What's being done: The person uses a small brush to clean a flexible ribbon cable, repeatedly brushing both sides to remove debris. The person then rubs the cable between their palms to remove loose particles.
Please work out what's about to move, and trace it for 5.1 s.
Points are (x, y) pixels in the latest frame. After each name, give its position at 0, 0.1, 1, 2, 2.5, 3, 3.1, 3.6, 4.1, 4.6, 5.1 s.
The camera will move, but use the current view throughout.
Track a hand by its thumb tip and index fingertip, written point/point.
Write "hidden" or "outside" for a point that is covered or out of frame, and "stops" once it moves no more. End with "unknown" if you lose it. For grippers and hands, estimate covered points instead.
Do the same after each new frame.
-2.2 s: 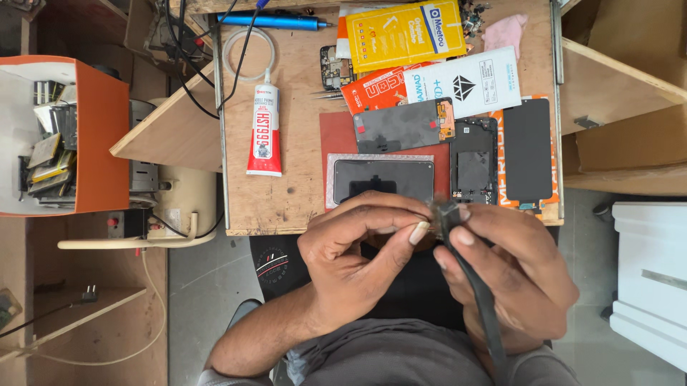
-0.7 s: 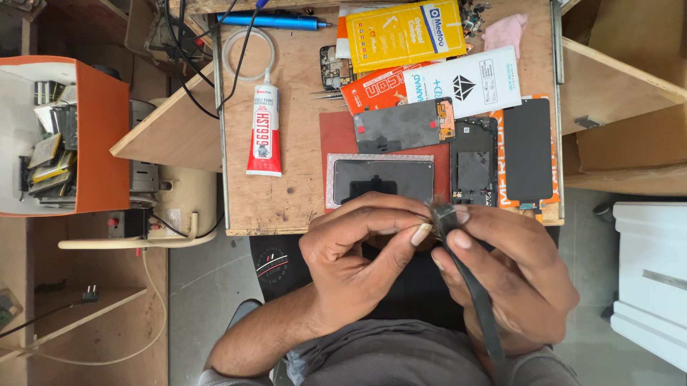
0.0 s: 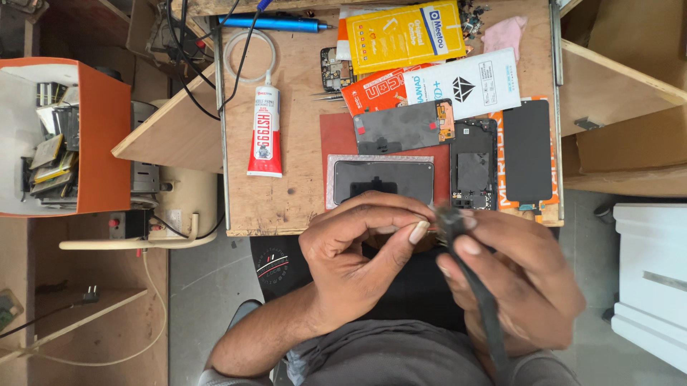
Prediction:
small black brush: (482, 289) (479, 284) (548, 271) (522, 288) (471, 296) (486, 285) (476, 298) (538, 208) (448, 48) (457, 49) (457, 49)
tiny thin dark strip (ribbon cable): hidden hidden (433, 236) (430, 234) (424, 232) (429, 228) (416, 223) (354, 203) (296, 183) (334, 176) (367, 170)
left hand: (416, 228)/(418, 217) (416, 227)/(418, 218) (410, 232)/(416, 228) (410, 234)/(407, 232) (408, 233)/(407, 229) (408, 231)/(409, 231) (409, 232)/(408, 228) (346, 205)/(345, 206) (275, 182)/(271, 188) (336, 162)/(338, 164) (355, 171)/(357, 171)
right hand: (432, 250)/(457, 233) (440, 246)/(465, 232) (503, 242)/(538, 224) (475, 261)/(506, 237) (431, 260)/(455, 244) (439, 250)/(464, 235) (434, 260)/(457, 244) (487, 175)/(508, 163) (468, 72)/(464, 53) (439, 82)/(437, 75) (373, 172)/(375, 157)

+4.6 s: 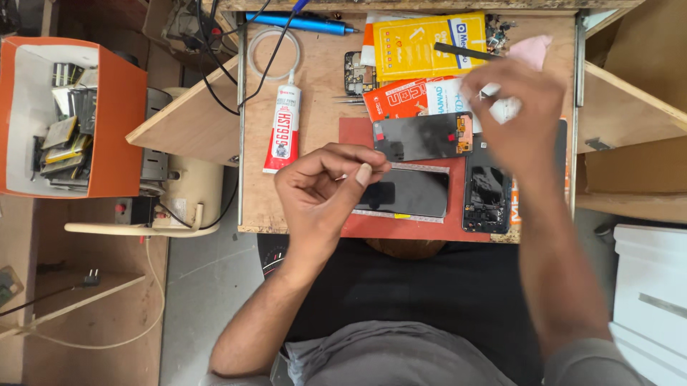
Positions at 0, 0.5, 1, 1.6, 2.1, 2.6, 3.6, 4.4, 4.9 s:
tiny thin dark strip (ribbon cable): (363, 183) (394, 179) (364, 196) (315, 201) (298, 198) (307, 194) (284, 197) (250, 208) (215, 204)
clear plastic bottle: hidden hidden hidden hidden outside (576, 69) (338, 245) (311, 241) (341, 172)
left hand: (364, 169)/(366, 171) (381, 179)/(384, 179) (308, 135)/(406, 106) (263, 146)/(340, 110) (238, 150)/(305, 111) (274, 143)/(323, 96) (247, 151)/(282, 100) (202, 168)/(222, 106) (158, 166)/(164, 102)
right hand: (466, 97)/(464, 90) (399, 181)/(404, 167) (379, 203)/(376, 184) (539, 94)/(551, 78) outside (493, 98)/(535, 37) (326, 241)/(294, 193) (330, 229)/(313, 171) unknown

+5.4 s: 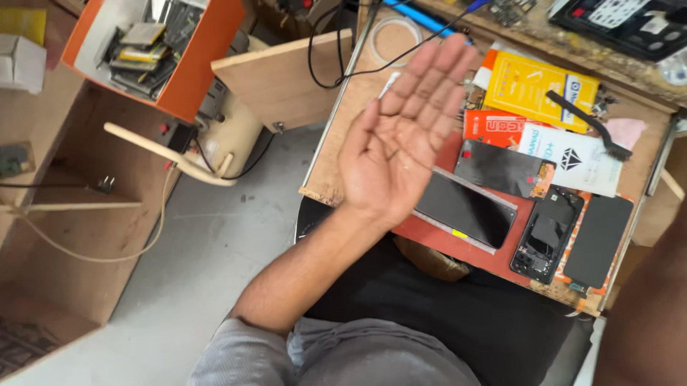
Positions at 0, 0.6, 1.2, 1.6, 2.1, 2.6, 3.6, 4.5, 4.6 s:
tiny thin dark strip (ribbon cable): (393, 154) hidden hidden hidden hidden hidden (401, 188) (484, 215) (476, 214)
left hand: (376, 92)/(431, 45) (355, 102)/(448, 69) (353, 103)/(455, 74) (349, 102)/(455, 72) (344, 105)/(454, 72) (344, 109)/(461, 74) (346, 116)/(451, 83) (164, 113)/(234, 120) (206, 139)/(201, 117)
right hand: (590, 99)/(606, 53) (402, 256)/(392, 174) (400, 247)/(398, 166) (403, 253)/(397, 169) (408, 250)/(400, 169) (407, 264)/(398, 175) (414, 213)/(419, 179) (482, 212)/(496, 190) (481, 208)/(491, 194)

